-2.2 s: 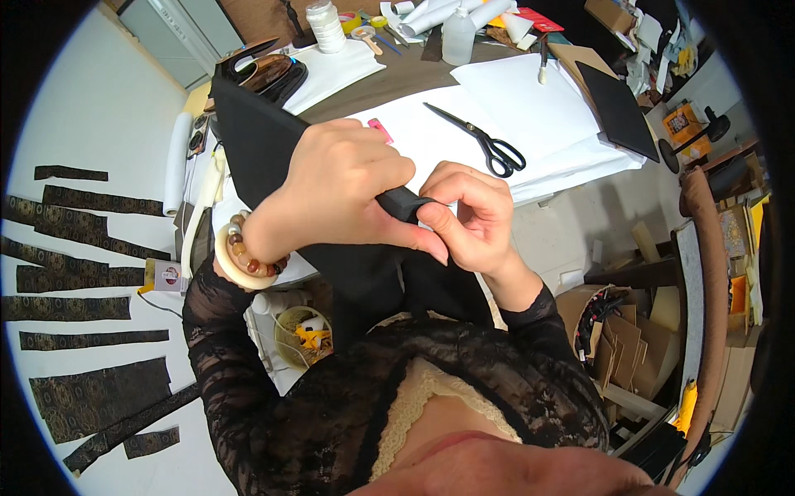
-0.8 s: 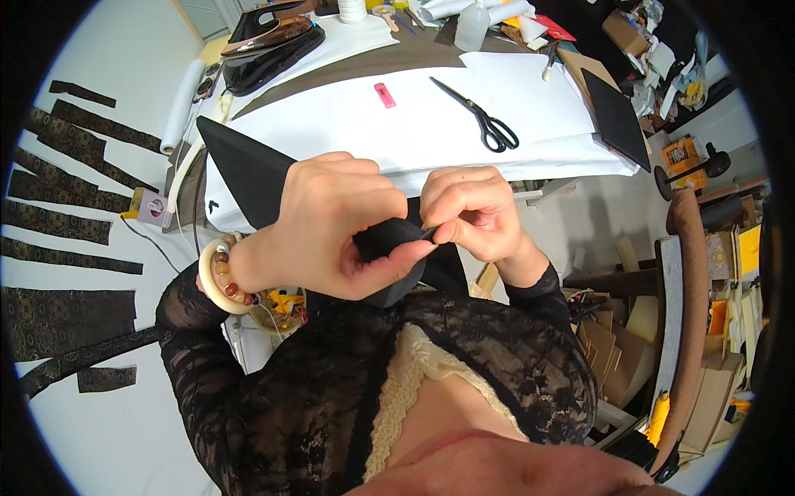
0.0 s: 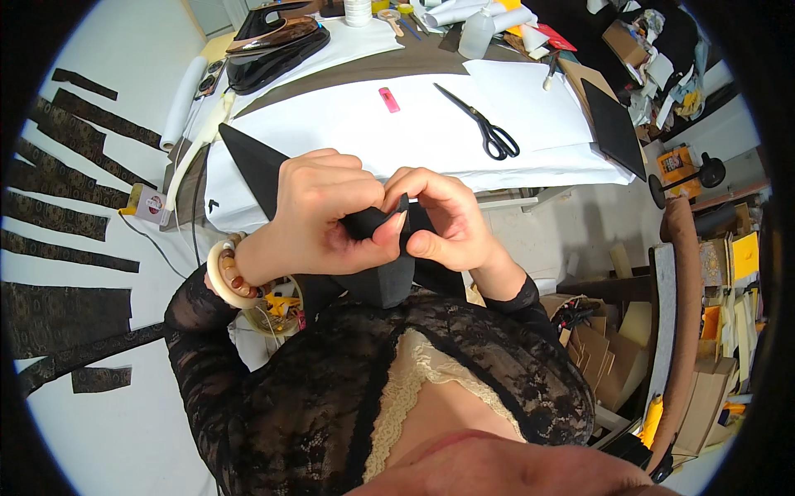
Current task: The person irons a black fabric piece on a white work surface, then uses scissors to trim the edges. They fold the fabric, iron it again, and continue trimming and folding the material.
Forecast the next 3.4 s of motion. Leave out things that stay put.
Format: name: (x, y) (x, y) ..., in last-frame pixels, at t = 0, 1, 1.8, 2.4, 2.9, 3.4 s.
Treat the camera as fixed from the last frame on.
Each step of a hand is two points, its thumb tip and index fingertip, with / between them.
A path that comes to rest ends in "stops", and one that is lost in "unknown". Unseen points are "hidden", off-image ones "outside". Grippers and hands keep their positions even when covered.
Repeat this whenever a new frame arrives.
black fabric-covered cardboard panel: (267, 181) (332, 185) (357, 240) (318, 223) (349, 190) (358, 198)
black tailor's scissors: (481, 120) (481, 120) (481, 120) (481, 120) (480, 121) (496, 135)
left hand: (391, 223)/(365, 215) (381, 36)/(377, 81) (361, 278)/(405, 184) (413, 205)/(438, 175) (426, 178)/(435, 162) (421, 181)/(428, 167)
right hand: (405, 255)/(390, 207) (380, 175)/(372, 143) (376, 246)/(383, 228) (393, 231)/(402, 212) (491, 146)/(495, 134) (498, 167)/(496, 159)

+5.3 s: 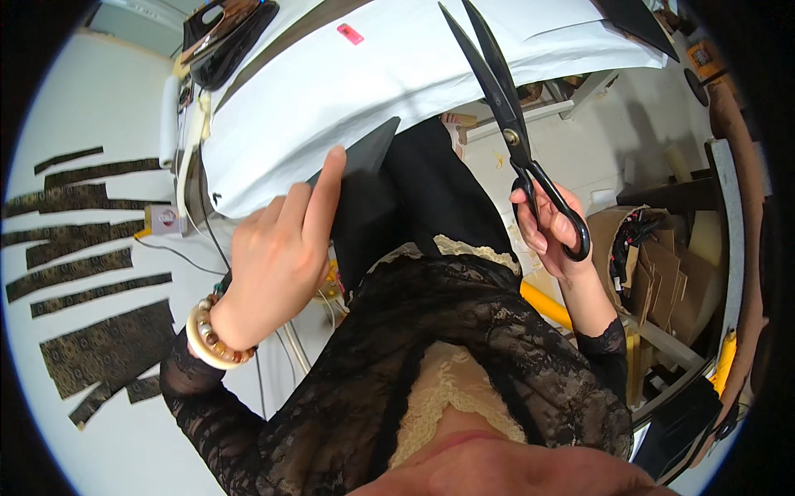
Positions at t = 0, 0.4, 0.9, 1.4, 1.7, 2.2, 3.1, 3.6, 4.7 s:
black fabric-covered cardboard panel: (354, 184) (394, 208) (355, 238) (351, 240) (352, 238) (358, 235) (358, 238) (336, 265) (219, 173)
black tailor's scissors: (515, 143) (527, 294) (501, 315) (492, 311) (495, 312) (510, 313) (504, 307) (536, 227) (424, 34)
left hand: (307, 219)/(334, 149) (366, 237)/(375, 180) (348, 295)/(352, 258) (349, 294)/(351, 263) (354, 292)/(355, 262) (369, 295)/(375, 254) (371, 297)/(375, 256) (312, 296)/(315, 244) (320, 92)/(311, 90)
right hand: (560, 218)/(512, 193) (559, 313)/(527, 286) (546, 329)/(514, 311) (536, 329)/(506, 310) (539, 331)/(507, 313) (554, 333)/(528, 322) (549, 332)/(526, 320) (551, 269)/(545, 240) (352, 121)/(350, 89)

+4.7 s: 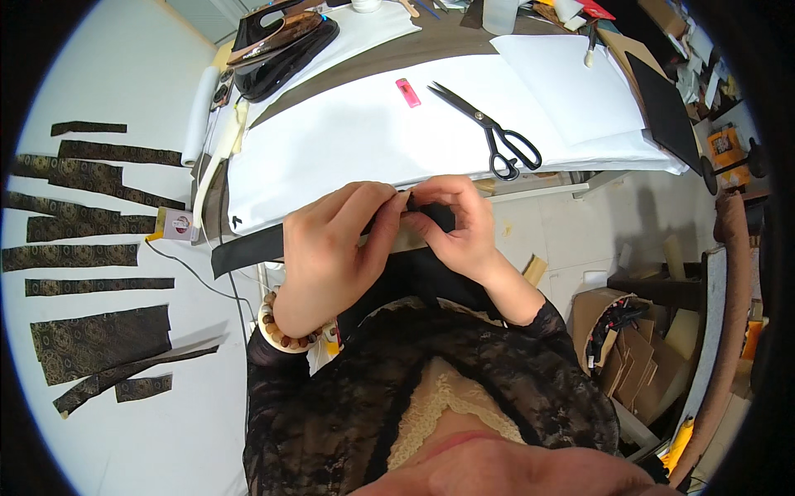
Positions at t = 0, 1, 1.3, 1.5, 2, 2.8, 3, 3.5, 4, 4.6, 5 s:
black fabric-covered cardboard panel: (273, 244) (293, 259) (293, 258) (294, 258) (294, 257) (354, 261) (355, 269) (373, 308) (368, 314) (376, 310) (376, 307)
left hand: (397, 201)/(388, 197) (399, 212)/(393, 219) (399, 216)/(392, 220) (403, 219)/(396, 219) (407, 216)/(394, 222) (354, 273)/(338, 226) (306, 248)/(313, 222) (462, 194)/(447, 247) (468, 215)/(453, 258) (442, 253)/(440, 266) (449, 238)/(439, 262)
right hand: (408, 217)/(416, 188) (431, 229)/(435, 218) (433, 236)/(431, 226) (442, 240)/(436, 230) (438, 237)/(438, 222) (422, 242)/(412, 221) (429, 252)/(423, 234) (464, 267)/(486, 242) (447, 265)/(447, 293) (447, 270)/(451, 302) (442, 272)/(441, 298)

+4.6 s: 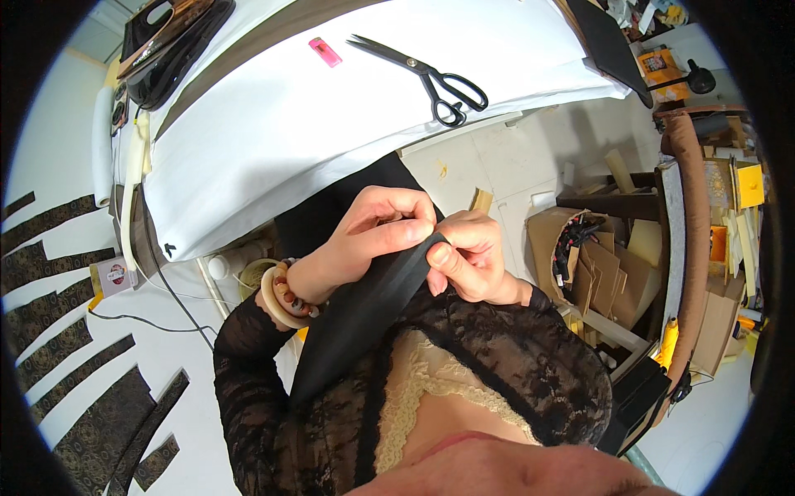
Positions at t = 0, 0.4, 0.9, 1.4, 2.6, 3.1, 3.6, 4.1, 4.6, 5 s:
black fabric-covered cardboard panel: (360, 312) (360, 310) (355, 311) (356, 316) (331, 317) (327, 320) (343, 305) (375, 272) (359, 319) (355, 312)
left hand: (418, 231)/(414, 242) (421, 211)/(413, 239) (426, 208)/(418, 239) (428, 220)/(425, 243) (383, 250)/(386, 236) (346, 284)/(375, 209) (324, 345)/(328, 278) (284, 426)/(278, 337) (342, 360)/(300, 325) (354, 365)/(316, 335)
right hand: (428, 248)/(436, 278) (424, 252)/(425, 277) (423, 250)/(422, 275) (416, 271)/(419, 269) (375, 264)/(360, 169) (358, 239)/(350, 220) (365, 240)/(359, 228) (387, 208)/(378, 202) (423, 317)/(396, 276) (339, 357)/(329, 339)

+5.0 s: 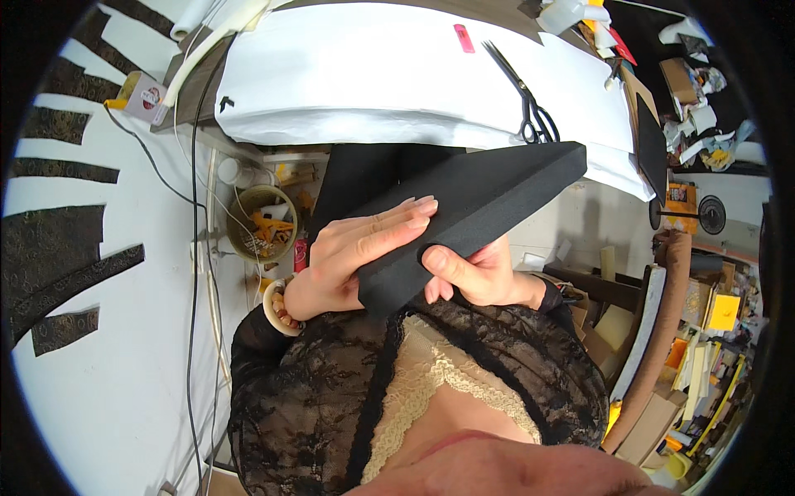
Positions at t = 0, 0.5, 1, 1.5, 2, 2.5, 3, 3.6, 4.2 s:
black fabric-covered cardboard panel: (472, 213) (423, 186) (417, 193) (409, 183) (409, 186) (418, 189) (364, 149) (350, 95) (361, 125)
black and copper iron: outside outside outside outside outside outside outside outside (380, 19)
left hand: (419, 280)/(426, 217) (385, 238)/(380, 178) (377, 254)/(377, 180) (364, 238)/(353, 190) (328, 250)/(334, 220) (320, 250)/(331, 221) (286, 168)/(285, 157) (296, 98)/(293, 96) (311, 121)/(308, 113)
right hand: (428, 255)/(416, 238) (397, 239)/(384, 220) (371, 268)/(369, 256) (346, 249)/(346, 248) (360, 272)/(352, 253) (339, 254)/(334, 246) (591, 235)/(560, 185) outside outside

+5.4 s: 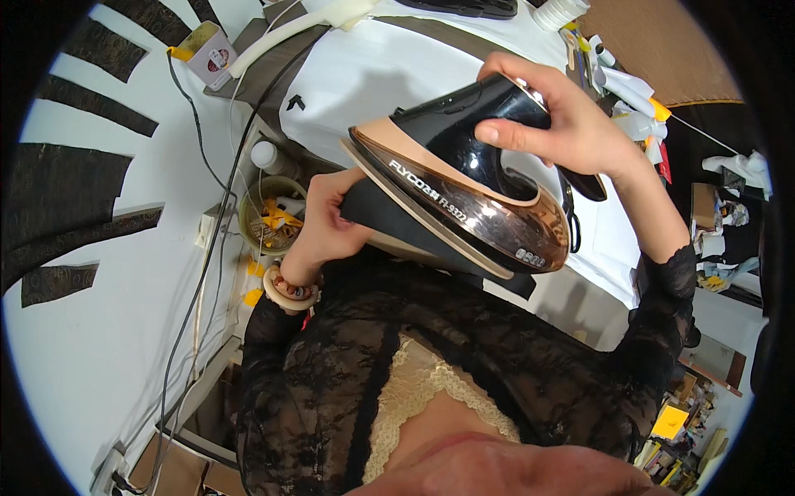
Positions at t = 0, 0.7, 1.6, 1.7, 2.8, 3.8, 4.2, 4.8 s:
black fabric-covered cardboard panel: (416, 236) (427, 230) (412, 224) (408, 221) (414, 222) (411, 253) (412, 281) (398, 299)
black and copper iron: (470, 176) (476, 168) (526, 222) (519, 213) (540, 242) (548, 253) (585, 276) (548, 303)
left hand: (377, 210)/(388, 178) (369, 186)/(356, 170) (363, 189)/(359, 182) (363, 189)/(359, 184) (360, 196)/(362, 187) (346, 218)/(341, 198) (348, 255)/(338, 226) (325, 312)/(337, 253)
right hand: (478, 134)/(485, 93) (496, 141)/(516, 98) (548, 221)/(574, 185) (542, 215)/(573, 180) (559, 254)/(581, 217) (565, 255)/(589, 229) (590, 292)/(607, 261) (571, 309)/(568, 267)

